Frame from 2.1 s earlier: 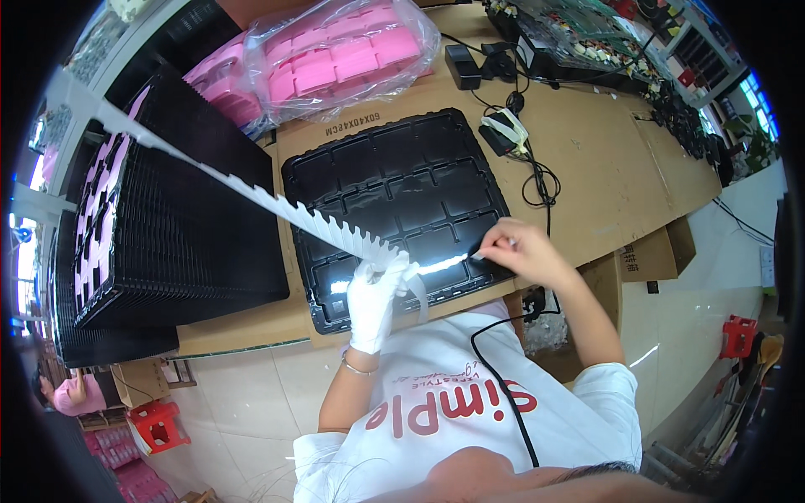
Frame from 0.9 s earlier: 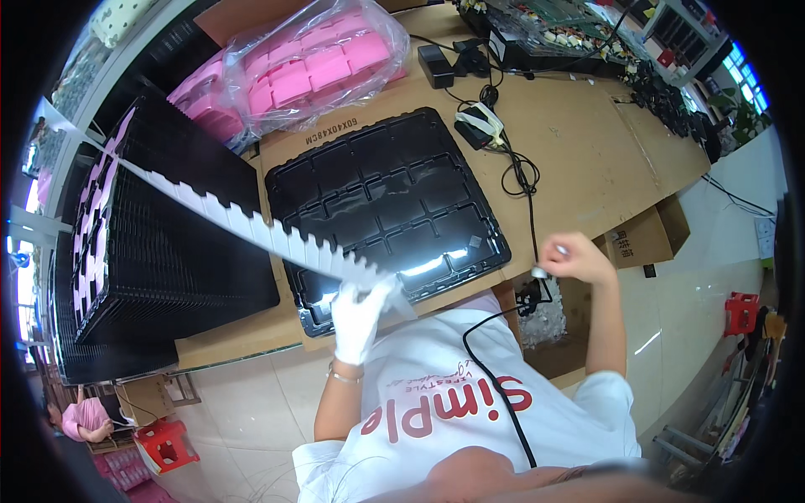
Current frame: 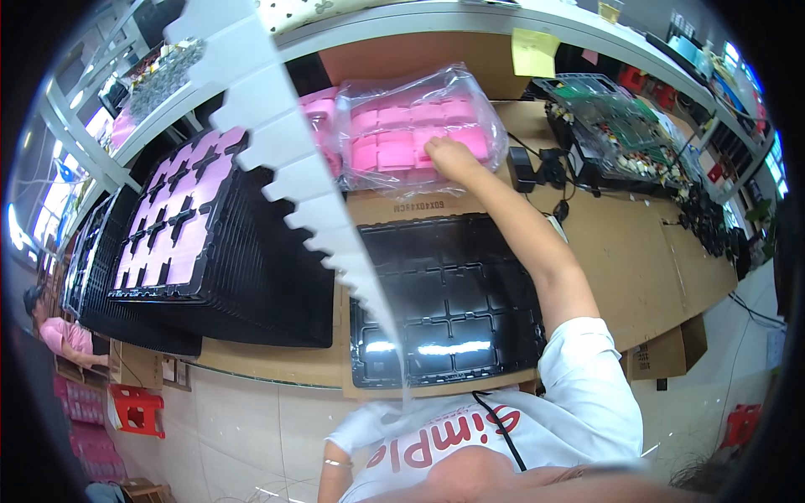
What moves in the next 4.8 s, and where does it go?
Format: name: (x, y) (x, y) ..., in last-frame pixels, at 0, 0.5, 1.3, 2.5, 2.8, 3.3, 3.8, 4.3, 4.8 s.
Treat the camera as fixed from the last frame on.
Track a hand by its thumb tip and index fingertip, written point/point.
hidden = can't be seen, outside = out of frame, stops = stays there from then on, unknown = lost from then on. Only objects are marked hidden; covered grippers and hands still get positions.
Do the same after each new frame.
long white serrated strip of adhesive tabs: (330, 226) (319, 183) (317, 226) stops
black plastic tray: (447, 299) (447, 299) (447, 299) (447, 299) (447, 299) (442, 298) (441, 297) (194, 220) (177, 224)
pink foam sheet with cross cutouts: (418, 148) (409, 127) (415, 189) (444, 294) (443, 293) (442, 296) (441, 294) (190, 221) (175, 224)
left hand: (402, 419)/(394, 411) (357, 309)/(371, 308) (332, 201)/(348, 207) (397, 275)/(389, 258) (396, 256)/(381, 245) (374, 381)/(375, 370) (352, 347)/(339, 338) (86, 281)/(79, 265) (145, 239)/(135, 207)
right hand: (435, 155)/(431, 150) (419, 114)/(427, 112) (494, 200)/(487, 199) (489, 265)/(486, 245) (488, 247)/(490, 228) (531, 368)/(527, 350) (527, 337)/(528, 308) (552, 338)/(548, 304) (518, 334)/(515, 308)

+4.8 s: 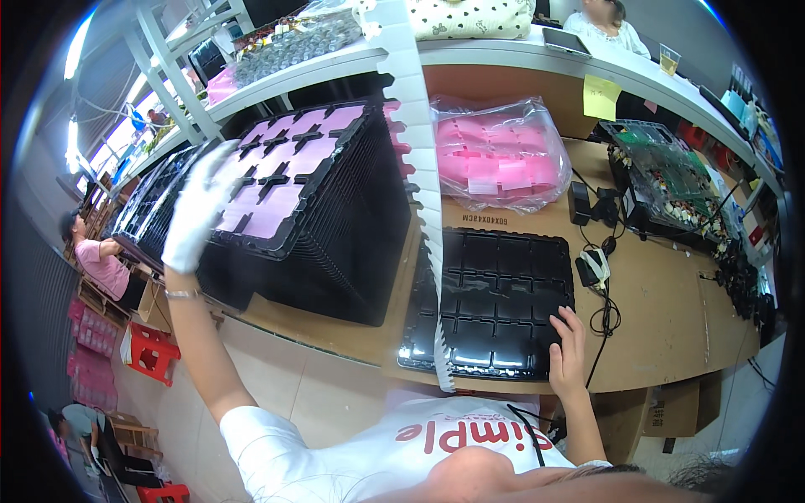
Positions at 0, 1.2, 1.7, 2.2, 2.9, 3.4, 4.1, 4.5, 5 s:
long white serrated strip of adhesive tabs: (425, 176) (392, 258) (371, 254) (395, 246) (397, 246) (387, 240) (392, 216) stops
small white adhesive tab: hidden (441, 353) (444, 331) (438, 248) (439, 247) hidden hidden hidden hidden
left hand: (240, 180)/(233, 151) (422, 331)/(427, 325) (413, 315)/(410, 315) (424, 320)/(422, 321) (426, 321)/(424, 322) (427, 317)/(424, 315) (437, 320)/(430, 316) stops
right hand: (553, 343)/(554, 319) (441, 364)/(441, 359) (445, 339)/(448, 336) (441, 243)/(443, 242) (442, 244)/(443, 244) (454, 314)/(452, 319) (550, 247)/(552, 248) (548, 252)/(552, 253) (544, 260)/(548, 262)

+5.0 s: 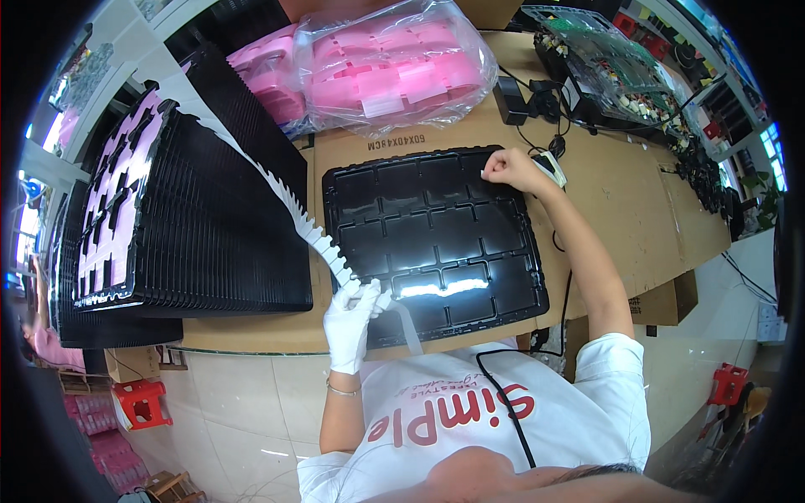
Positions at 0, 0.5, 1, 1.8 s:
long white serrated strip of adhesive tabs: (279, 189) (296, 239) (284, 271) (304, 263)
left hand: (374, 286)/(371, 282) (372, 309)/(369, 302) (340, 333)/(333, 323) (350, 328)/(343, 319)
right hand: (486, 175)/(491, 176) (390, 318)/(389, 313) (372, 320)/(374, 313) (377, 319)/(380, 314)

